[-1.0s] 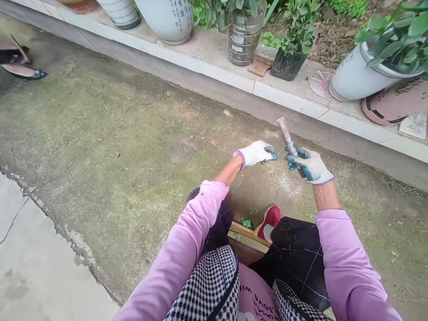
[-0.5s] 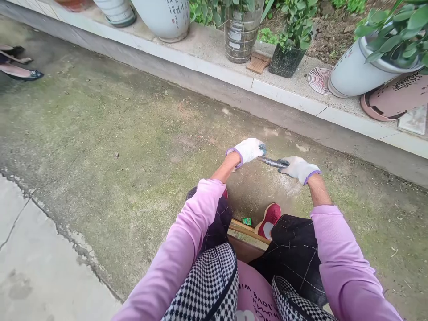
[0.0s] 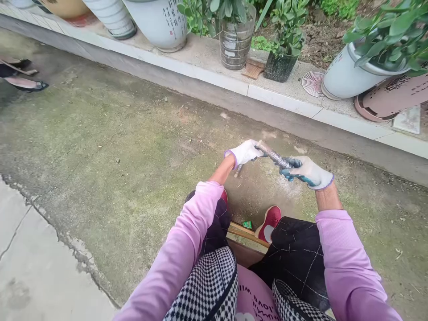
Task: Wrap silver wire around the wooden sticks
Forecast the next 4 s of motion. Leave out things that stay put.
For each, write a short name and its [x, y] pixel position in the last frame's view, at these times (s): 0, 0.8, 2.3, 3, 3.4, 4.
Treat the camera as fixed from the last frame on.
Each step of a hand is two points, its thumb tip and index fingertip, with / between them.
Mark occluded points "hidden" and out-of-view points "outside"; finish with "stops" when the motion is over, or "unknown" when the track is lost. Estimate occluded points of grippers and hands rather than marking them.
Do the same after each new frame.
thick wooden stick wound with silver wire: [276, 157] [268, 171] [270, 179] [296, 133] [276, 161] [267, 182]
thin wooden stick with silver wire: hidden [233, 171] hidden [244, 182] [238, 182] [243, 175]
right hand: [278, 172]/[279, 168] [278, 181]/[276, 179] [282, 185]/[281, 184] [283, 146]/[288, 142] [277, 168]/[276, 166] [276, 184]/[278, 182]

